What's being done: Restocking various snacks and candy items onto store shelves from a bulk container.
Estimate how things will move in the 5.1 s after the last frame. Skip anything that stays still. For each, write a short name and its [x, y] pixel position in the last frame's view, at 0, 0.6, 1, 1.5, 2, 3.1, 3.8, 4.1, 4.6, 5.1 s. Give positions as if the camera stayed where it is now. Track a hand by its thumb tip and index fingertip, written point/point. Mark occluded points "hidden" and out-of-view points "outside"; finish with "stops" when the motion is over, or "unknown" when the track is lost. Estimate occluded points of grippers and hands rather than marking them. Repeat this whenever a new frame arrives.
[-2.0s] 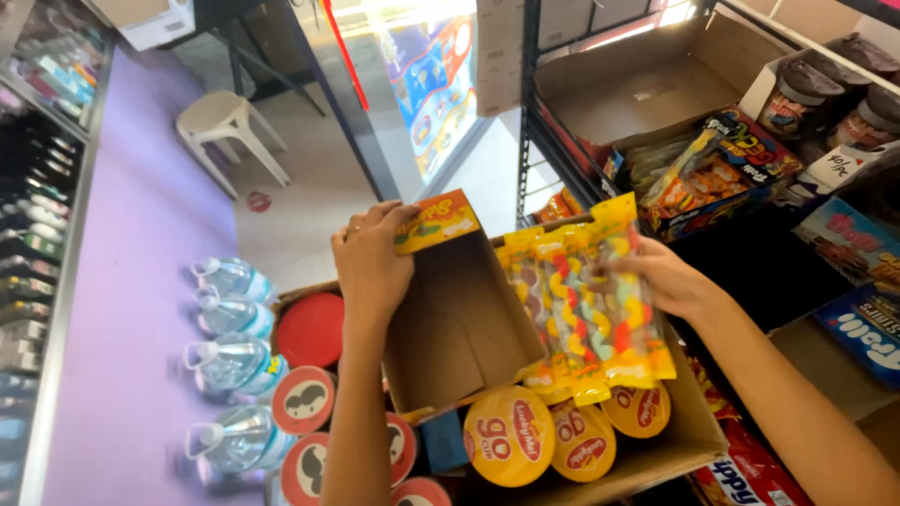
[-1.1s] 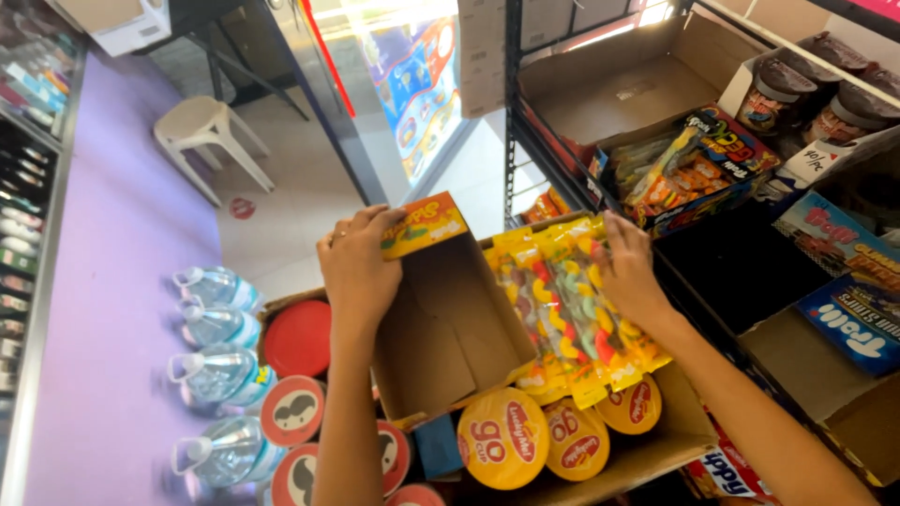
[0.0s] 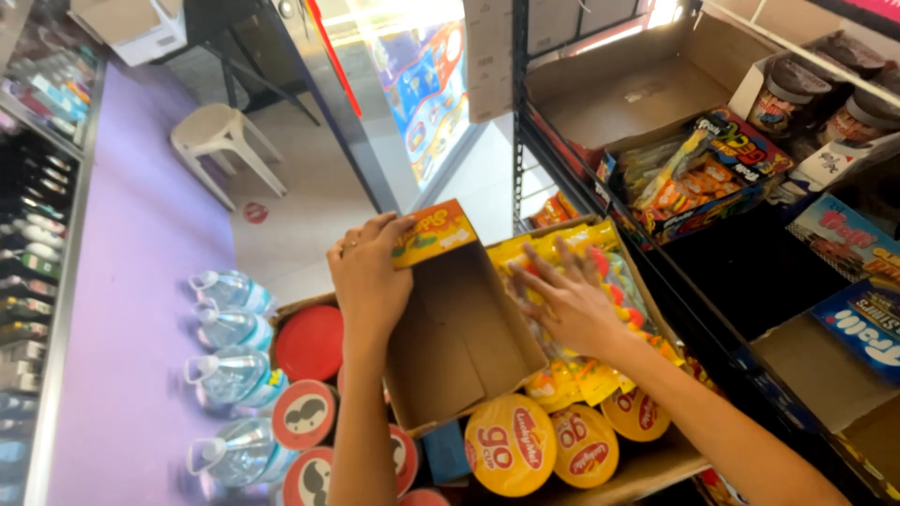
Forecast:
empty yellow cardboard display box: [453, 318] [453, 315] [448, 319] [688, 249] [809, 288] [770, 239] [765, 266] stops
bunch of yellow gummy candy packets: [584, 312] [587, 310] [605, 322] stops
Trolli Sour Gecko display box: [692, 173] [692, 173] [692, 173] [692, 173] [692, 173] [701, 153] [707, 169] [706, 162] [711, 143] [644, 171]
left hand: [392, 263]/[407, 218] [393, 261]/[405, 215] [373, 243]/[398, 206] [763, 158]/[790, 147] outside [706, 194]/[713, 183] [627, 150]/[631, 142] [655, 116]/[660, 109] [691, 73]/[711, 52] [599, 143]/[588, 97]
right hand: [527, 312]/[511, 269] [536, 332]/[520, 284] [543, 348]/[540, 285] [696, 375]/[688, 337] [835, 392]/[866, 386] [764, 273]/[782, 285] [691, 226]/[676, 213] [697, 211]/[696, 196] [706, 192]/[719, 178] [678, 246]/[671, 228]

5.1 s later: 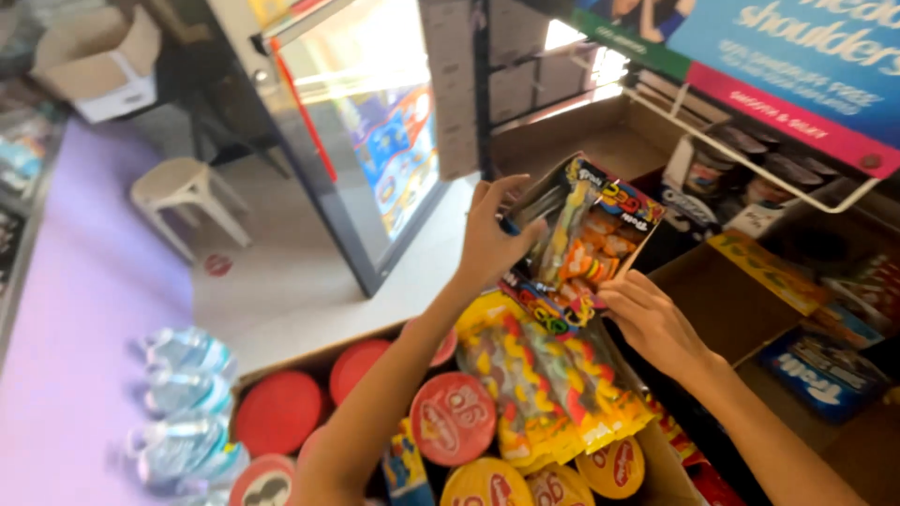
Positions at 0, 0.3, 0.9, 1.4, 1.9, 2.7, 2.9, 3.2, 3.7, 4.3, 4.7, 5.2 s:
Trolli Sour Gecko display box: [579, 242] [485, 297] [394, 446] [406, 425] [384, 428] [385, 426] [389, 424] [389, 423] [394, 417] [402, 409] stops
clear Trolli gecko gummy packet: [565, 225] [565, 225] [565, 225] [565, 225] [565, 225] [406, 402] [420, 386] [386, 445] [377, 460] [384, 465] [393, 469] [407, 463]
left hand: [535, 220]/[522, 180] [445, 361]/[415, 252] outside outside outside outside outside outside outside outside outside [317, 459]/[320, 446]
right hand: [612, 312]/[603, 296] [571, 383]/[548, 365] [524, 505]/[498, 494] [498, 450]/[477, 442] outside/[344, 455] [370, 413]/[361, 396] [384, 373]/[363, 367] [368, 459]/[331, 416] [353, 488]/[325, 417] [352, 484]/[323, 403] [362, 477]/[325, 399] [382, 441]/[344, 385]

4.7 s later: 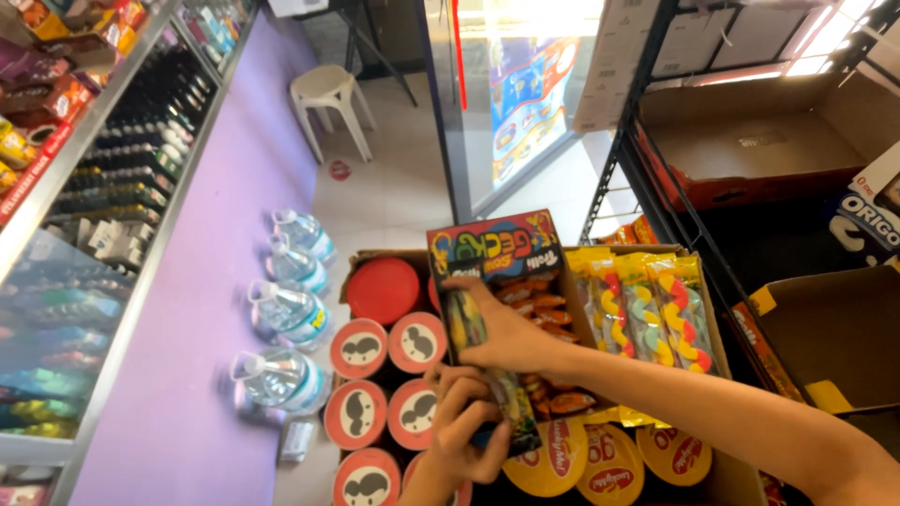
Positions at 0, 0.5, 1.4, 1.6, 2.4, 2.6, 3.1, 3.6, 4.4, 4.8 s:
clear Trolli gecko gummy packet: [489, 358] [507, 351] [576, 332] [605, 346] [720, 482] [699, 492] [669, 466] [669, 452] [663, 478] [663, 478]
clear Trolli gecko gummy packet: hidden [502, 359] [494, 337] [509, 348] [579, 417] [557, 407] [555, 411] [554, 413] [563, 444] [536, 471]
left hand: [506, 416]/[491, 419] [433, 324]/[436, 315] [485, 281]/[507, 272] [495, 297]/[509, 283] [578, 386]/[583, 371] [559, 379]/[556, 364] [554, 384]/[550, 369] [552, 392]/[553, 375] [562, 439]/[580, 412] [529, 465]/[531, 438]
right hand: [462, 354]/[444, 281] [495, 325]/[467, 270] [545, 303]/[559, 229] [573, 294]/[603, 233] [679, 458]/[643, 412] [664, 477]/[636, 425] [661, 463]/[624, 425] [650, 453]/[631, 431] [691, 445]/[696, 421] [662, 492]/[647, 463]

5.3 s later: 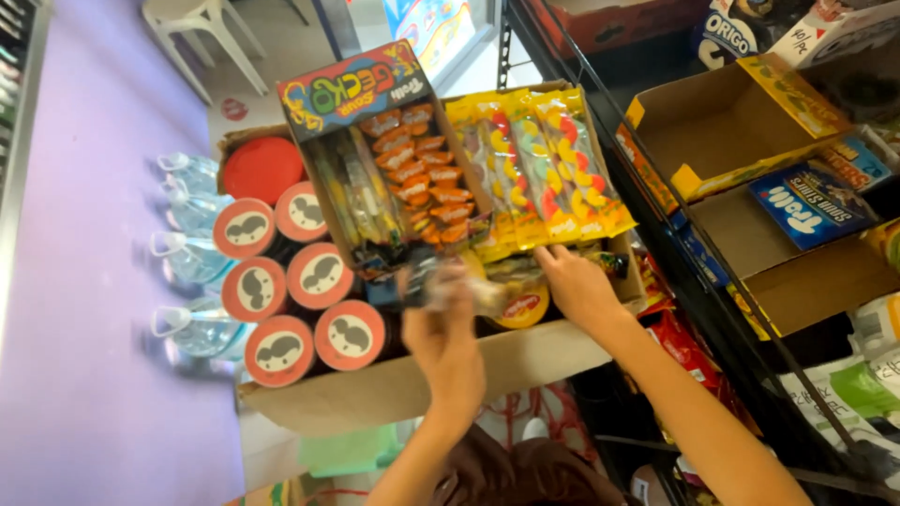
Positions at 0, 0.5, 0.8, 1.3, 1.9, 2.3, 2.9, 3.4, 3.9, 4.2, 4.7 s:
Trolli Sour Gecko display box: [384, 162] [384, 162] [384, 162] [384, 162] [384, 162] [384, 162] [373, 174] [386, 177] [387, 184] [390, 186] [390, 168]
clear Trolli gecko gummy packet: [457, 288] [533, 281] [547, 289] stops
bunch of clear Trolli gecko gummy packets: hidden [366, 199] [366, 199] [366, 199] [366, 199] [353, 185] [337, 168] [338, 172] [342, 180] [373, 204] [360, 222]
left hand: [454, 287]/[450, 275] [529, 288]/[504, 272] [520, 305]/[532, 275] [517, 301]/[525, 295] [511, 296]/[509, 284] [376, 227]/[377, 215] [311, 170]/[303, 115] [306, 177]/[277, 109] [302, 173]/[276, 112] [292, 173]/[264, 145] [320, 202]/[335, 173]
right hand: [555, 275]/[545, 258] [563, 285]/[557, 267] [574, 292]/[551, 278] [563, 286]/[546, 281] [550, 243]/[551, 233] [430, 226]/[428, 212] [358, 229]/[343, 170] [375, 240]/[361, 163] [367, 215]/[370, 156] [386, 196]/[379, 160] [401, 259]/[381, 183]

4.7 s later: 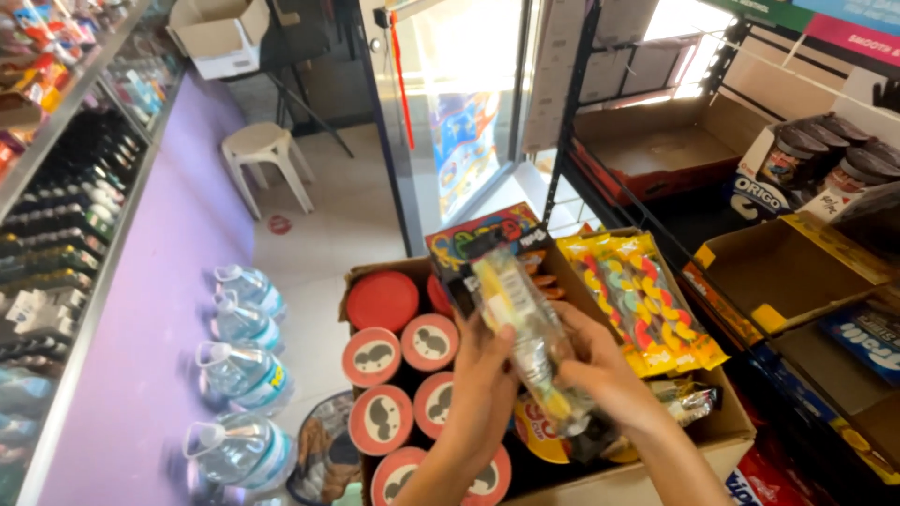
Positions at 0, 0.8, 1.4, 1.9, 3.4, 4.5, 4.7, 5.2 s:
bunch of clear Trolli gecko gummy packets: [534, 344] [683, 379] [644, 438] [575, 448] [578, 444] [563, 454] [564, 447] [654, 424]
left hand: [502, 326]/[497, 298] [657, 366]/[639, 342] [662, 421]/[634, 403] [580, 430]/[554, 404] [585, 435]/[557, 415] [569, 428]/[547, 415] [587, 442]/[560, 414] [668, 431]/[645, 384]
right hand: [561, 378]/[529, 306] [711, 341]/[703, 302] [720, 378]/[706, 357] [687, 379]/[671, 367] [630, 402]/[630, 394] [659, 414]/[626, 403] [671, 417]/[647, 397] [689, 400]/[661, 397]

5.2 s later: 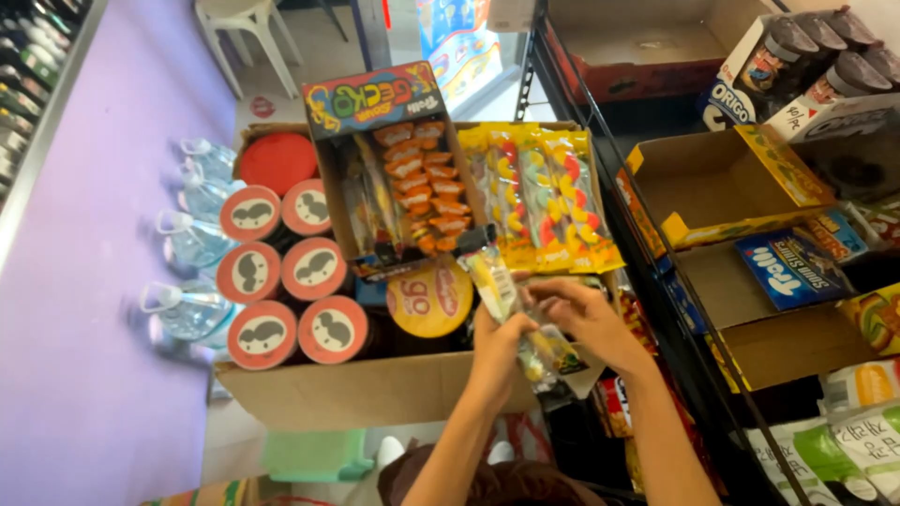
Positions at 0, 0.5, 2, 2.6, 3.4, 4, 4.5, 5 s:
Trolli Sour Gecko display box: [394, 171] [394, 171] [394, 171] [394, 171] [394, 171] [383, 181] stops
bunch of clear Trolli gecko gummy packets: [513, 312] [430, 307] [546, 313] [546, 313] [515, 310] stops
bunch of clear Trolli gecko gummy packets: [368, 197] [368, 197] [368, 197] [368, 197] [368, 197] [368, 187] [362, 189] [399, 168]
left hand: [528, 321]/[522, 278] [455, 298]/[454, 275] [521, 338]/[531, 322] [528, 339]/[533, 310] [388, 233]/[390, 217] [331, 171]/[346, 150] [302, 149]/[331, 134] [311, 160]/[333, 152]
right hand: [555, 295]/[532, 290] [577, 314]/[552, 303] [559, 321]/[563, 299] [545, 328]/[543, 297] [433, 236]/[428, 224] [381, 235]/[363, 184] [361, 241]/[359, 178] [418, 215]/[417, 156]

